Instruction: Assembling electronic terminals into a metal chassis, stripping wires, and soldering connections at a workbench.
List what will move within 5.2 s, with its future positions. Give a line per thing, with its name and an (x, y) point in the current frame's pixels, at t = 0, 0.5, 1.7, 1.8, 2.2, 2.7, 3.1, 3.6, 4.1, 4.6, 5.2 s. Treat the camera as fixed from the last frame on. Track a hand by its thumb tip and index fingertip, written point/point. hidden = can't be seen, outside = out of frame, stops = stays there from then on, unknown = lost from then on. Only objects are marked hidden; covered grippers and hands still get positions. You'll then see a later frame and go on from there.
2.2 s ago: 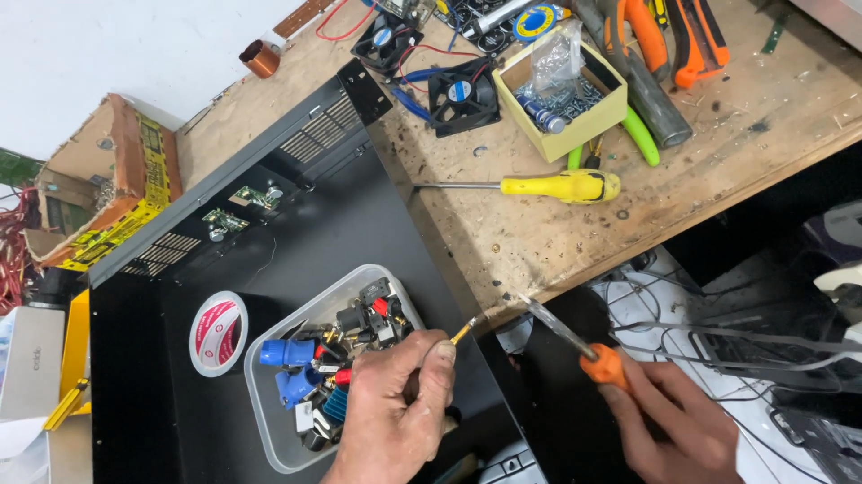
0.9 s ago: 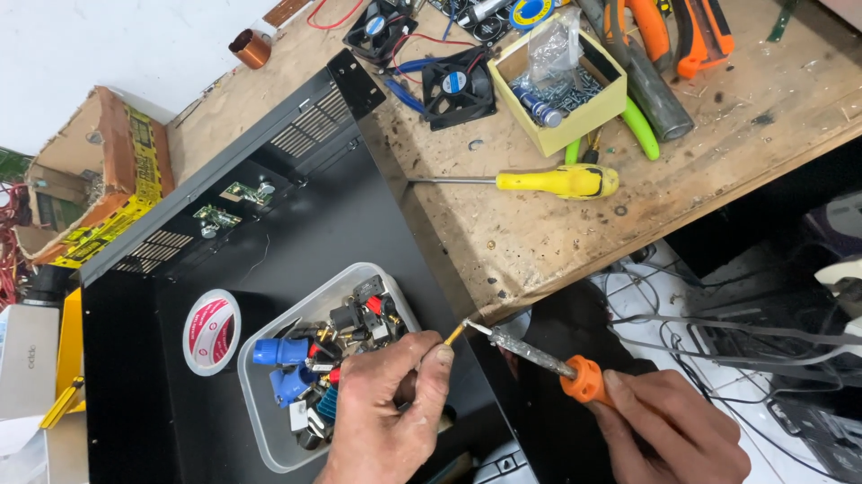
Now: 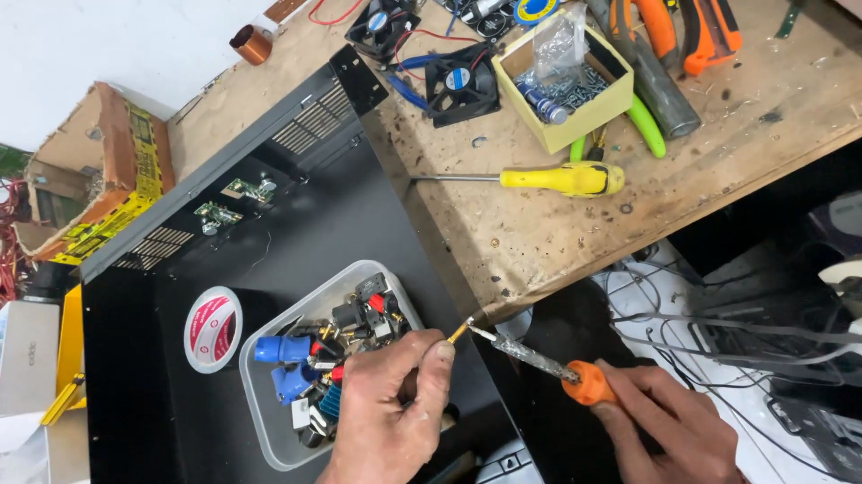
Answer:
orange-handled soldering iron: (583, 382) (595, 362) (579, 385) (576, 379) (585, 379) (581, 382) (585, 378) (601, 355) (578, 383) (574, 380) (573, 377)
left hand: (447, 351)/(451, 379) (446, 351)/(449, 379) (454, 359)/(454, 357) (455, 355)/(443, 383) (445, 349)/(450, 386) (444, 347)/(440, 394) (443, 343)/(440, 398) (434, 339)/(437, 405) (430, 338)/(454, 379) (424, 334)/(454, 381) (421, 326)/(452, 377)
right hand: (596, 391)/(601, 365) (612, 374)/(614, 352) (591, 398)/(601, 371) (590, 394)/(599, 368) (598, 392)/(609, 365) (586, 395)/(608, 372) (585, 393)/(613, 373) (611, 379)/(621, 346) (584, 396)/(601, 369) stops

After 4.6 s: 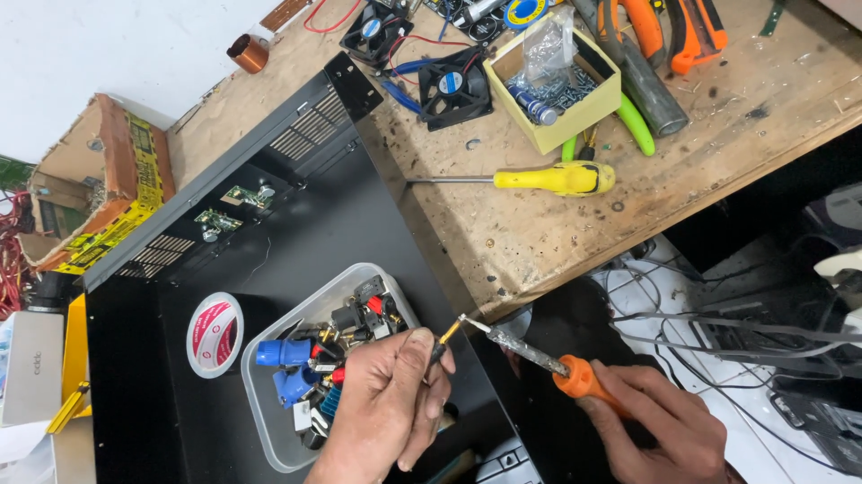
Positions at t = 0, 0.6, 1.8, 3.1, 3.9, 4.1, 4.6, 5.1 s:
orange-handled soldering iron: (571, 375) (571, 372) (582, 358) (576, 369) (574, 368) (580, 349) (611, 350) (596, 381)
left hand: (422, 332)/(453, 378) (419, 324)/(451, 374) (440, 339)/(458, 369) (440, 335)/(460, 376) (437, 331)/(458, 375) (439, 335)/(459, 376) (448, 346)/(466, 364) (464, 367)/(456, 344)
right hand: (579, 388)/(595, 364) (579, 387)/(597, 361) (593, 371)/(609, 351) (584, 383)/(604, 360) (582, 382)/(601, 358) (589, 365)/(602, 349) (628, 364)/(635, 347) (604, 392)/(614, 364)

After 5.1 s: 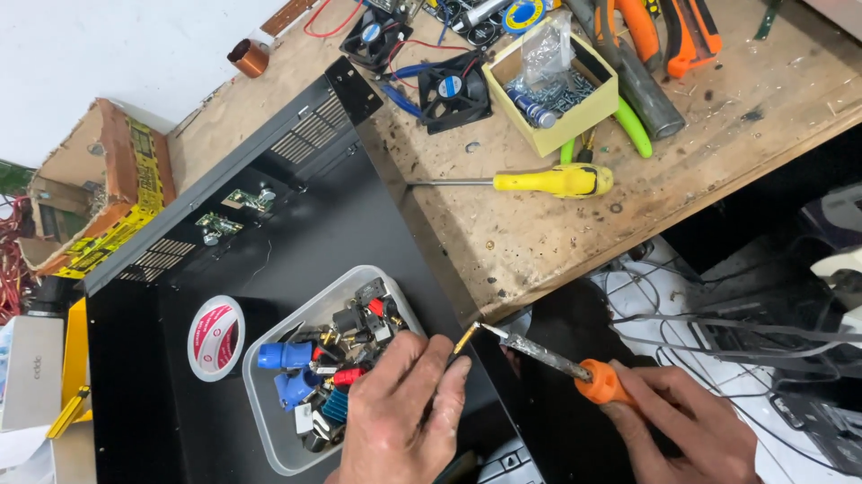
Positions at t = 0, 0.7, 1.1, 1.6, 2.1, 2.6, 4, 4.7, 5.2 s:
orange-handled soldering iron: (595, 380) (583, 372) (626, 332) (590, 375) (598, 361) (596, 373) (580, 374) (588, 374) (606, 373)
left hand: (465, 367)/(457, 344) (465, 367)/(454, 345) (456, 363)/(455, 344) (456, 359)/(454, 341) (452, 353)/(452, 334) (459, 361)/(457, 345) (451, 352)/(454, 350) (463, 365)/(458, 348) (472, 370)/(463, 349)
right hand: (603, 391)/(613, 364) (590, 388)/(606, 367) (646, 347)/(641, 329) (599, 390)/(611, 361) (612, 374)/(615, 351) (604, 383)/(618, 359) (586, 390)/(604, 358) (599, 392)/(612, 359) (614, 387)/(633, 368)

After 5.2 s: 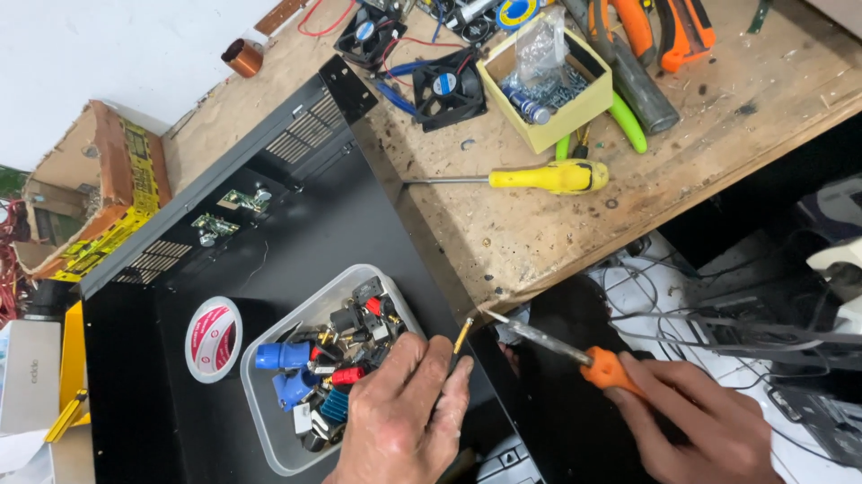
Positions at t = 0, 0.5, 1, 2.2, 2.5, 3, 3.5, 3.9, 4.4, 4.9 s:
orange-handled soldering iron: (601, 367) (591, 377) (602, 374) (580, 369) (584, 348) (580, 364) stops
left hand: (466, 366)/(457, 345) (469, 368)/(456, 342) (460, 365)/(455, 341) (452, 358)/(449, 339) (450, 360)/(450, 340) (449, 354)/(453, 348) (451, 355)/(448, 335) (449, 354)/(450, 336) (444, 352)/(452, 359) (443, 351)/(451, 364)
right hand: (608, 381)/(627, 361) (598, 391)/(613, 363) (613, 385)/(628, 364) (586, 385)/(599, 356) (594, 366)/(605, 350) (590, 380)/(605, 350) (595, 383)/(604, 356) (588, 382)/(605, 353) stops

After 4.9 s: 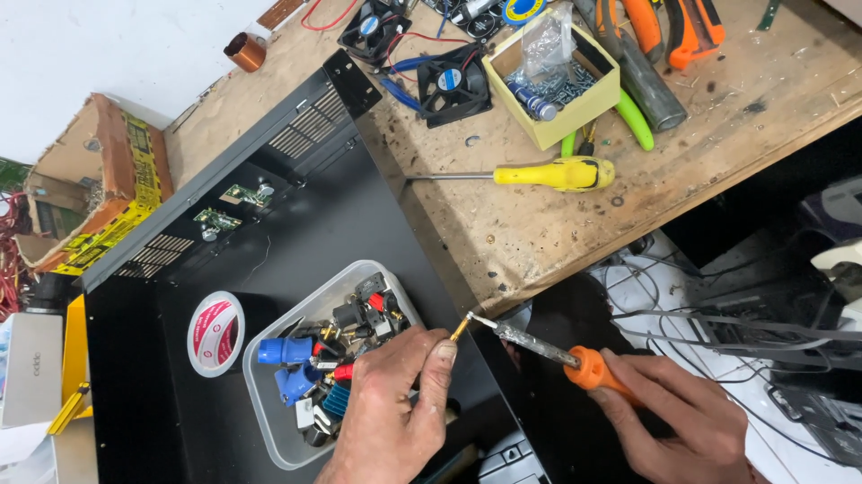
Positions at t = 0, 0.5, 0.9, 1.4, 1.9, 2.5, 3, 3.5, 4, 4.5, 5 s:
orange-handled soldering iron: (583, 367) (605, 321) (589, 373) (580, 372) (578, 368) (585, 368) (587, 370) (595, 359) (585, 368) (584, 371) (597, 361)
left hand: (446, 348)/(454, 361) (450, 348)/(453, 352) (458, 358)/(455, 341) (456, 359)/(453, 341) (453, 354)/(451, 337) (453, 353)/(454, 348) (451, 350)/(456, 358) (449, 350)/(453, 363) (449, 351)/(453, 361) (454, 355)/(454, 345) (453, 354)/(453, 350)
right hand: (588, 383)/(606, 352) (617, 339)/(625, 326) (598, 391)/(613, 358) (592, 389)/(602, 362) (587, 384)/(601, 354) (597, 382)/(611, 357) (593, 385)/(613, 359) (604, 375)/(621, 353) (595, 387)/(613, 359) (597, 389)/(611, 360) (606, 377)/(625, 355)

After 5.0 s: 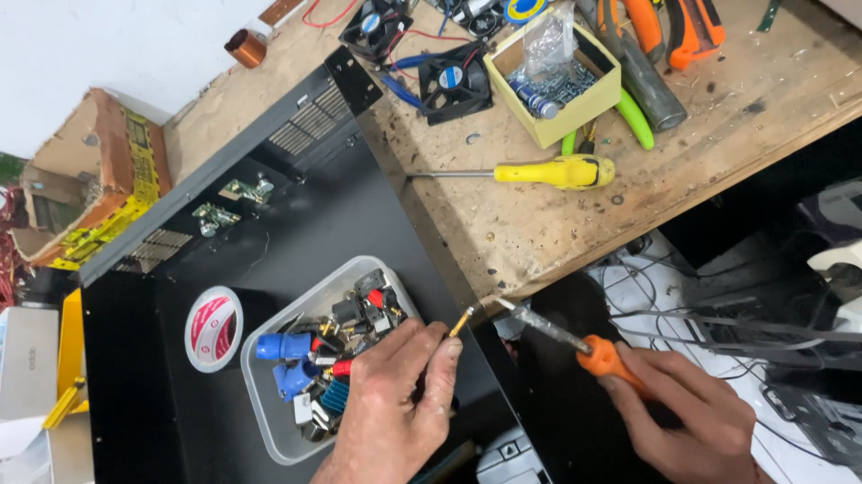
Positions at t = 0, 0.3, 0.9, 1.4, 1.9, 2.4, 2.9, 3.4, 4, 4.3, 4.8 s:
orange-handled soldering iron: (595, 355) (607, 317) (580, 364) (585, 364) (578, 362) (584, 363) (577, 363) (585, 363) (580, 365) (588, 358) (582, 367)
left hand: (453, 346)/(453, 343) (450, 343)/(454, 336) (456, 347)/(451, 330) (452, 346)/(450, 335) (453, 346)/(450, 330) (446, 343)/(450, 349) (447, 344)/(451, 345) (445, 343)/(444, 368) (446, 339)/(437, 384) (445, 338)/(436, 389) (447, 341)/(450, 377)
right hand: (604, 371)/(623, 349) (625, 336)/(628, 319) (592, 379)/(601, 347) (593, 379)/(606, 348) (588, 376)/(600, 349) (592, 377)/(611, 350) (587, 379)/(600, 348) (600, 377)/(608, 351) (586, 379)/(603, 349) (597, 372)/(613, 346) (593, 381)/(604, 350)

